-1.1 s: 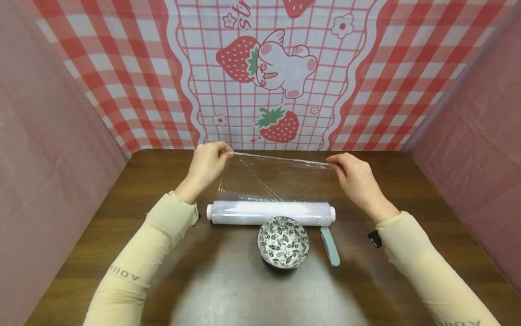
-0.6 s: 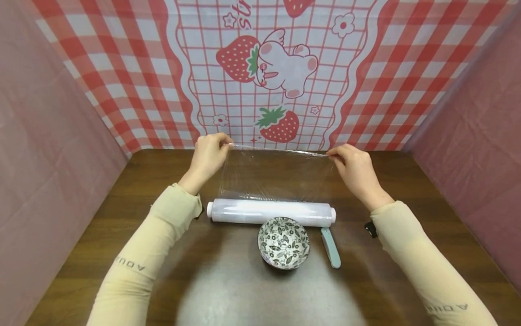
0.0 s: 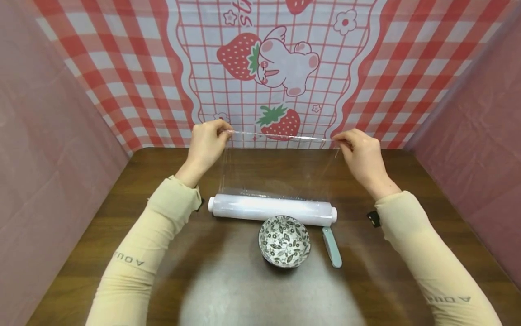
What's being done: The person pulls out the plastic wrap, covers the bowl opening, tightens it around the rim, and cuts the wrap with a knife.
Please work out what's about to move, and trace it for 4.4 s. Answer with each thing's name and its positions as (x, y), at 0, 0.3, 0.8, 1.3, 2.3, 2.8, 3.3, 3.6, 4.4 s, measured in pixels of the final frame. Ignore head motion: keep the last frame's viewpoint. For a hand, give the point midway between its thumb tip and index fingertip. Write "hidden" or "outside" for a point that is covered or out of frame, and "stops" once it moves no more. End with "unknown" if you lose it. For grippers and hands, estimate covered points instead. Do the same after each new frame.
left hand: (238, 131) (233, 142) (223, 180) (225, 208) (231, 258) (233, 271) (233, 276) (234, 276) (237, 264)
right hand: (340, 140) (347, 150) (353, 194) (360, 215) (355, 258) (353, 267) (349, 271) (348, 272) (343, 266)

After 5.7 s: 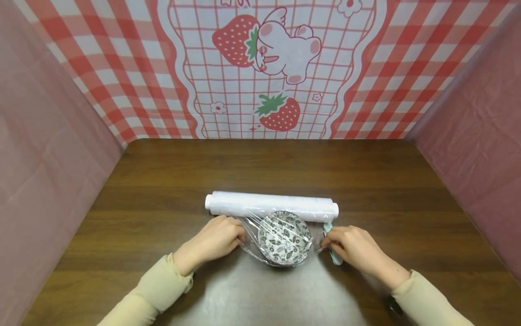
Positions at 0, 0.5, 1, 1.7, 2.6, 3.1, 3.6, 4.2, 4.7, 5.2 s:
floral patterned bowl: (284, 238) (284, 238) (284, 238) (284, 238) (284, 238) (283, 237) (284, 242) (284, 250) stops
left hand: (245, 240) (256, 235) (260, 236) (259, 234) (259, 236) (264, 236) (266, 241) (265, 249) stops
right hand: (330, 243) (323, 236) (318, 232) (318, 230) (313, 232) (314, 230) (312, 235) (311, 241) (311, 242) (323, 235)

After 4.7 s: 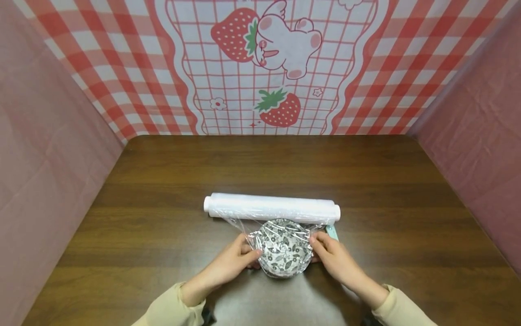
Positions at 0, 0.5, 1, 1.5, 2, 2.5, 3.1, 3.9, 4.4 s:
mint green folding knife: (332, 233) (332, 233) (332, 233) (335, 246) (337, 249) (344, 254) (353, 244) (337, 222) (325, 216)
left hand: (264, 248) (266, 247) (266, 247) (266, 250) (265, 255) (256, 255) (241, 240) (251, 222) (262, 216)
right hand: (311, 239) (324, 232) (334, 208) (337, 238) (338, 242) (343, 247) (351, 233) (337, 212) (326, 206)

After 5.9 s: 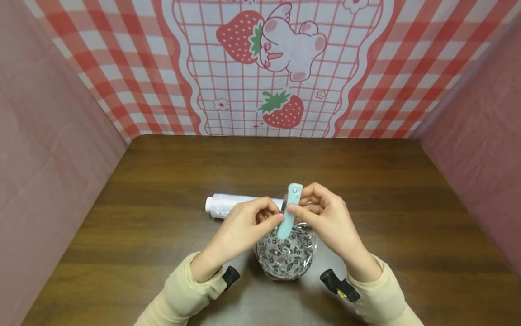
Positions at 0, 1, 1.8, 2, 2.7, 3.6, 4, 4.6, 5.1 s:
left hand: (286, 217) (284, 216) (285, 219) (284, 220) (283, 221) (282, 223) (279, 222) (276, 221) (274, 217)

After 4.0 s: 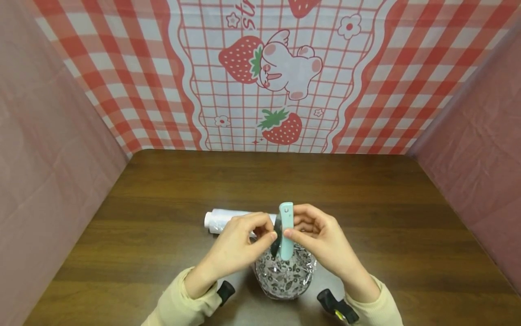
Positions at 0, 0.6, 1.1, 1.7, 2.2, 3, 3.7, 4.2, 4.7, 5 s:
left hand: (278, 236) (275, 235) (272, 232) (268, 226) (267, 222) (264, 215) (261, 213) (261, 214) (262, 218) (263, 220)
right hand: (290, 222) (290, 222) (290, 220) (292, 218) (294, 219) (293, 222) (291, 226) (289, 231) (290, 238) (289, 241)

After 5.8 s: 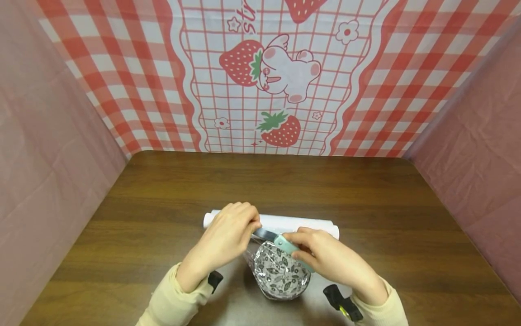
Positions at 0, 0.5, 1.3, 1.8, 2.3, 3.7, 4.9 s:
mint green folding knife: (285, 244) (283, 247) (281, 244) (278, 236) (283, 224) (255, 221) (244, 223)
left hand: (264, 224) (265, 225) (264, 217) (261, 212) (242, 211) (236, 218) (231, 244)
right hand: (290, 246) (288, 250) (279, 240) (277, 230) (283, 221) (262, 217) (252, 220)

